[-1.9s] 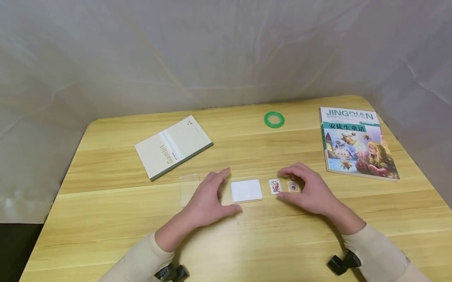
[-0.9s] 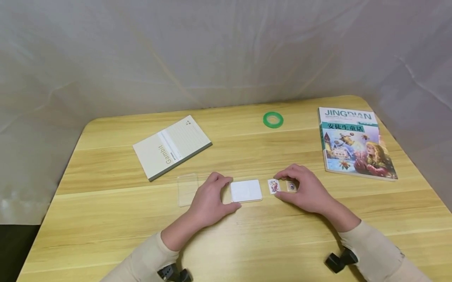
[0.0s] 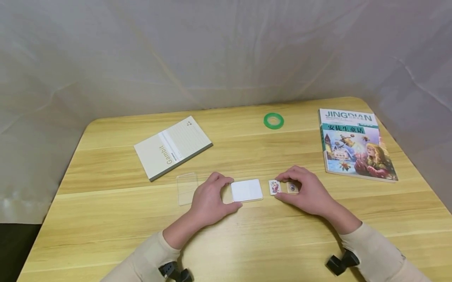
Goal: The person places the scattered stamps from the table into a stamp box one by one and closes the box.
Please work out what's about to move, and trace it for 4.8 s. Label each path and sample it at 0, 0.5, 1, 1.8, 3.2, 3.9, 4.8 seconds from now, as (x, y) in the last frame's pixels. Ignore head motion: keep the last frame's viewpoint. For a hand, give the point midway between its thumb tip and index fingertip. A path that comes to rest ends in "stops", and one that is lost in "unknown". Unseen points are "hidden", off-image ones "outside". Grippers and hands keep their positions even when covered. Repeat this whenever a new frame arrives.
white stamp with red figure: (275, 187) (273, 184) (262, 183) (241, 190) stops
right hand: (277, 188) (276, 185) (264, 185) (244, 191) (244, 191) (248, 190) (281, 188)

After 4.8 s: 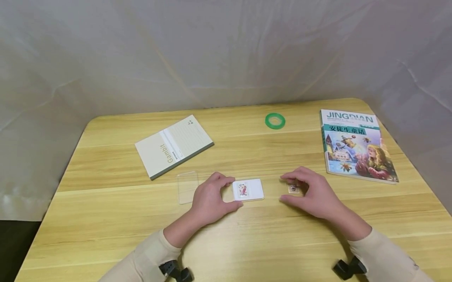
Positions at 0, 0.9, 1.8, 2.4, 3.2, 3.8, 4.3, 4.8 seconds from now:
tan stamp with round emblem: (294, 188) (293, 188) (292, 189) (286, 188) (267, 187) (259, 188) stops
right hand: (282, 188) (294, 188) (294, 190) (288, 190) (268, 188) (260, 188) stops

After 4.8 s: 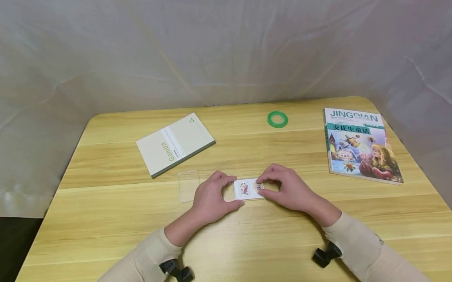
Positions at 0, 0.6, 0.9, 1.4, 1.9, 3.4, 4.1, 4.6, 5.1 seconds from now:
clear plastic box lid: (189, 186) (189, 186) (189, 186) (189, 186) (189, 186) (189, 186) (194, 184) (197, 189) (202, 192)
left hand: (241, 191) (241, 191) (241, 191) (241, 191) (241, 191) (177, 180) (187, 184) (192, 187) (198, 189)

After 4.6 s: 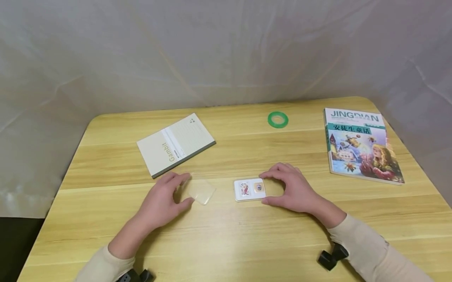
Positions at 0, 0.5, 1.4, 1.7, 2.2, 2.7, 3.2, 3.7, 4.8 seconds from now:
clear plastic box lid: (198, 190) (202, 192) (200, 192) (206, 189) (220, 188) (236, 187) (247, 186) stops
left hand: (192, 187) (199, 189) (198, 194) (203, 192) (218, 191) (233, 190) (244, 189) (247, 190) (247, 192)

